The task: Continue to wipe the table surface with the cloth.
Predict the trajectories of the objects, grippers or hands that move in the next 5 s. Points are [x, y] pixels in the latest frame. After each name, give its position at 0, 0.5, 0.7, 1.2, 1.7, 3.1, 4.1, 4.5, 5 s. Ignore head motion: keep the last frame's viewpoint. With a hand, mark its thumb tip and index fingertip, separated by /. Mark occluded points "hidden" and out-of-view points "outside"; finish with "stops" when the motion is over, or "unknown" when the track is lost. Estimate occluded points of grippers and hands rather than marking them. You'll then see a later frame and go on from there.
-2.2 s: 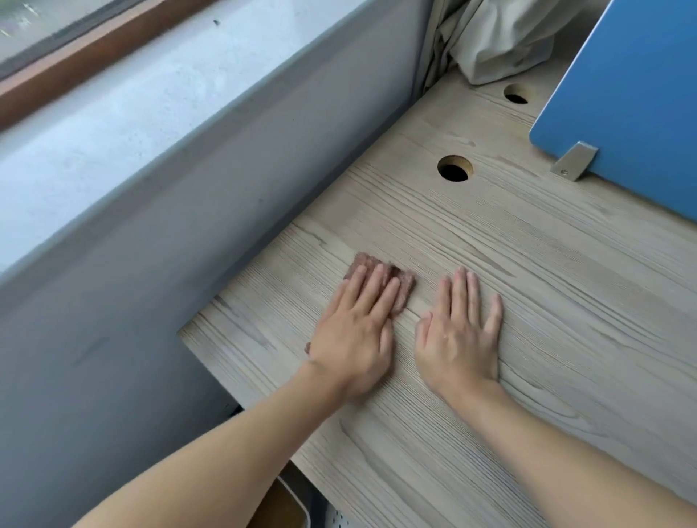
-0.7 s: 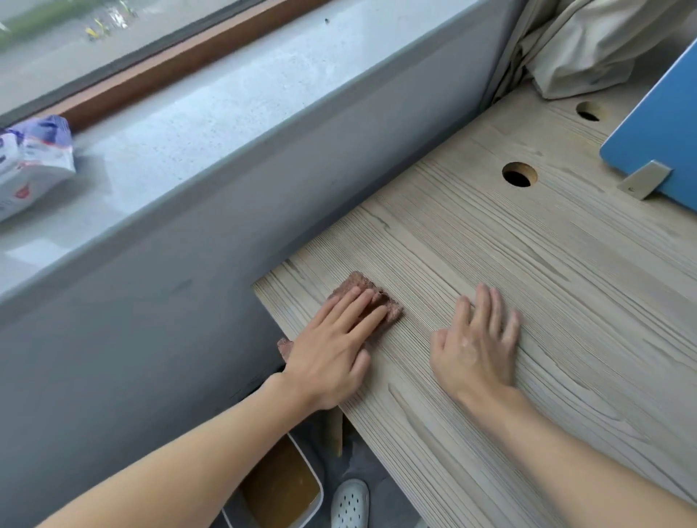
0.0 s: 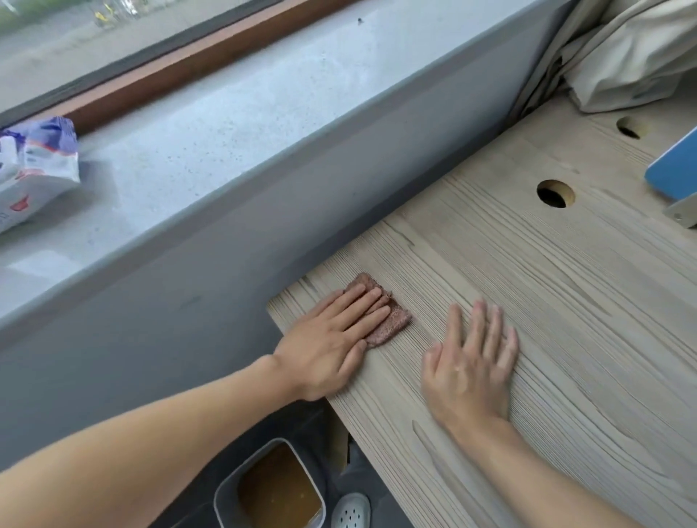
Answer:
reddish-brown cleaning cloth: [365, 314] [348, 283] [352, 268] [372, 253] [384, 249] [449, 220] [489, 203] [510, 194] [507, 161]
left hand: [365, 339]/[384, 303] [352, 312]/[370, 278] [349, 286]/[361, 252] [378, 267]/[377, 233] [404, 273]/[406, 236] [461, 240]/[468, 212] [504, 227]/[511, 199] [528, 222]/[534, 195] [523, 181]/[526, 152]
right hand: [440, 345]/[462, 309] [440, 345]/[463, 311] [440, 346]/[463, 312] [441, 344]/[464, 309] [466, 295]/[490, 270] [466, 295]/[489, 270] [519, 283]/[541, 263] stops

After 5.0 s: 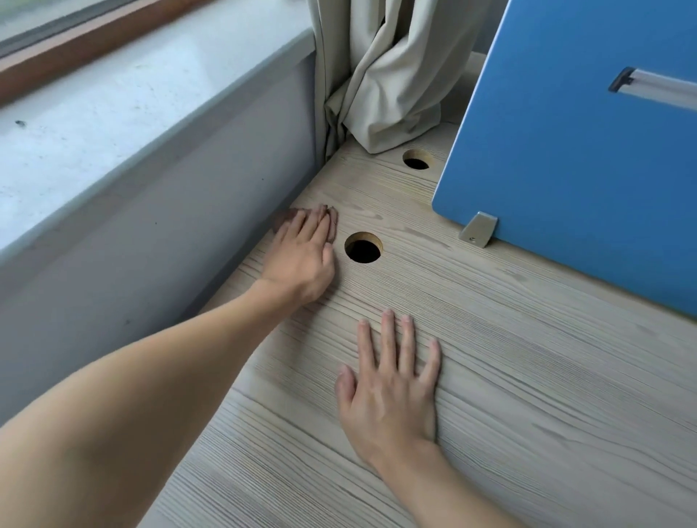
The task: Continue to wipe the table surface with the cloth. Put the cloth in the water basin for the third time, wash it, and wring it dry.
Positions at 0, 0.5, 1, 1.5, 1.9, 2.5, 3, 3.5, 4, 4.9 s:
reddish-brown cleaning cloth: [308, 225] [348, 327] [436, 507] outside outside outside outside outside outside outside
left hand: [329, 243]/[326, 210] [378, 373]/[382, 319] [406, 471]/[409, 402] outside/[394, 458] outside outside outside outside outside outside
right hand: [349, 369]/[370, 328] [383, 361]/[386, 311] [454, 468]/[459, 394] outside/[572, 466] outside outside outside outside outside outside

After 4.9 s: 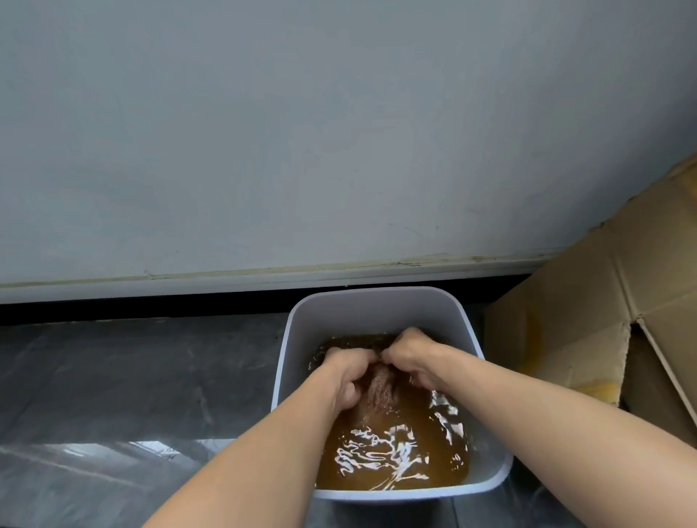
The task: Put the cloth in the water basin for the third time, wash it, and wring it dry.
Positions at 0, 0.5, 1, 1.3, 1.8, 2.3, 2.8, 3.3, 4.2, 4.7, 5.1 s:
reddish-brown cleaning cloth: [379, 386] [380, 374] [372, 378] [378, 374] [373, 387] [368, 400] [371, 385] [371, 383] [371, 380] [368, 386] [366, 392]
left hand: [381, 367]/[377, 361] [382, 364]/[380, 369] [353, 369]/[346, 347] [342, 373]/[344, 361] [352, 399]/[352, 385] [362, 363]/[374, 381] [373, 368]/[367, 368] [369, 372]/[376, 384] [357, 374]/[361, 372] [370, 382]/[380, 396] [372, 341]/[383, 358]
right hand: [379, 359]/[386, 356] [390, 359]/[395, 349] [387, 366]/[396, 355] [410, 369]/[398, 351] [396, 393]/[388, 374] [370, 354]/[369, 355] [382, 354]/[389, 348] [368, 377]/[367, 377] [380, 373]/[384, 352] [365, 367]/[368, 369] [371, 330]/[365, 349]

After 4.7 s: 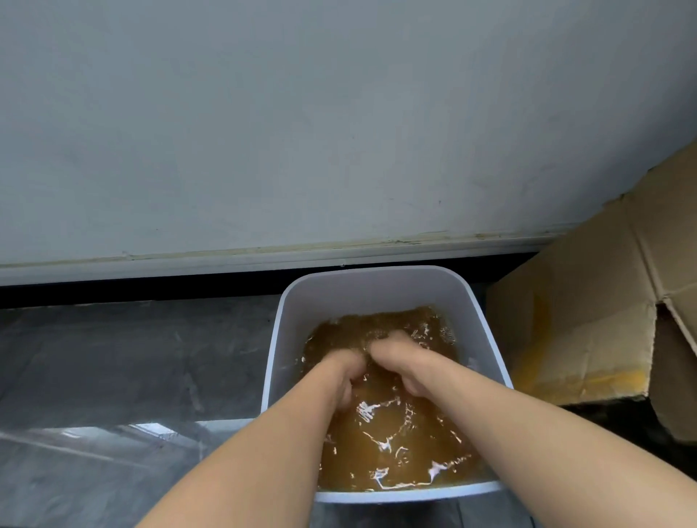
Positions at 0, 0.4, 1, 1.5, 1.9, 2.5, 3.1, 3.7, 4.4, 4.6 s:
reddish-brown cleaning cloth: [366, 371] [364, 377] [361, 381] [358, 383] [373, 366] hidden hidden [364, 382] hidden hidden
left hand: [368, 366]/[379, 381] [370, 324]/[383, 342] [367, 367]/[368, 366] [365, 344]/[371, 353] [362, 365]/[374, 371] [351, 345]/[369, 355] [363, 368]/[346, 358] [369, 331]/[382, 343] [367, 360]/[369, 369] [353, 346]/[368, 356]
right hand: [363, 351]/[366, 353] [370, 312]/[364, 332] [378, 365]/[381, 358] [363, 327]/[358, 350] [392, 353]/[407, 321] [361, 333]/[360, 344] [398, 367]/[399, 329] [372, 320]/[372, 338] [370, 358]/[371, 360] [361, 335]/[361, 352]

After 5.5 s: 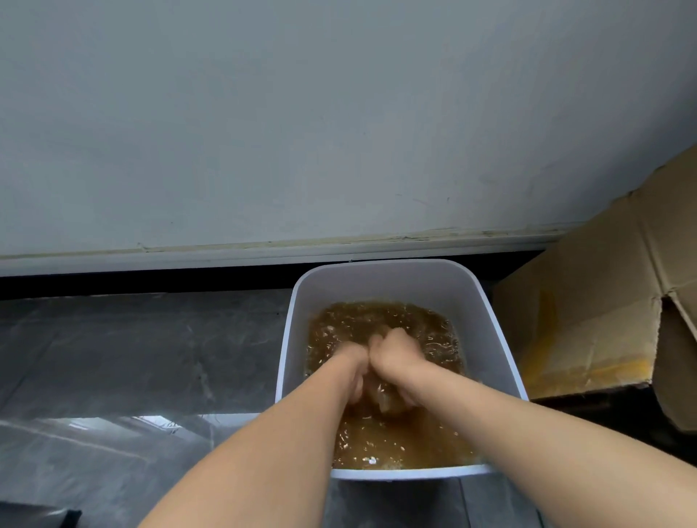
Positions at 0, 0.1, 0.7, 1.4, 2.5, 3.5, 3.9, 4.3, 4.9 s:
reddish-brown cleaning cloth: hidden hidden [384, 369] [385, 357] hidden [383, 346] [400, 335] [401, 342] [405, 347]
left hand: [369, 357]/[379, 367] [363, 343]/[372, 350] [377, 354]/[373, 353] [375, 355]/[383, 349] [374, 407]/[360, 391] [414, 350]/[411, 354] [399, 355]/[392, 335] [387, 331]/[394, 314] [381, 368]/[381, 375]
right hand: [373, 338]/[373, 347] [369, 329]/[366, 340] [395, 360]/[403, 328] [406, 320]/[405, 330] [427, 384]/[420, 371] [417, 343]/[410, 346] [395, 345]/[394, 326] [386, 334]/[377, 324] [397, 358]/[389, 336]

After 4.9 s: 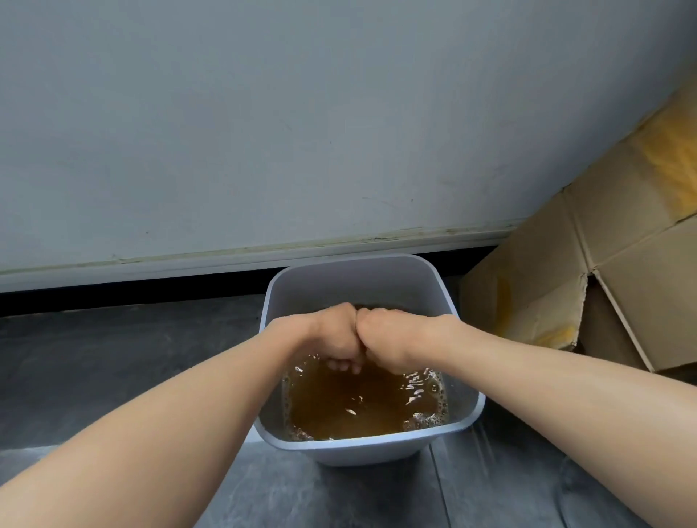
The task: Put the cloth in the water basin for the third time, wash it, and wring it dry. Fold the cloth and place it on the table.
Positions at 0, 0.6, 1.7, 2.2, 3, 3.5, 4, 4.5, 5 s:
reddish-brown cleaning cloth: [374, 335] [378, 340] [375, 320] [365, 316] [391, 129] outside hidden hidden hidden
left hand: [354, 357]/[354, 363] [362, 326]/[360, 321] [361, 297]/[362, 301] [347, 318]/[348, 322] [353, 323]/[367, 310] outside unknown
right hand: [368, 346]/[360, 327] [354, 350]/[354, 362] [347, 322]/[342, 319] [362, 331]/[375, 337] [369, 304]/[360, 284] outside unknown

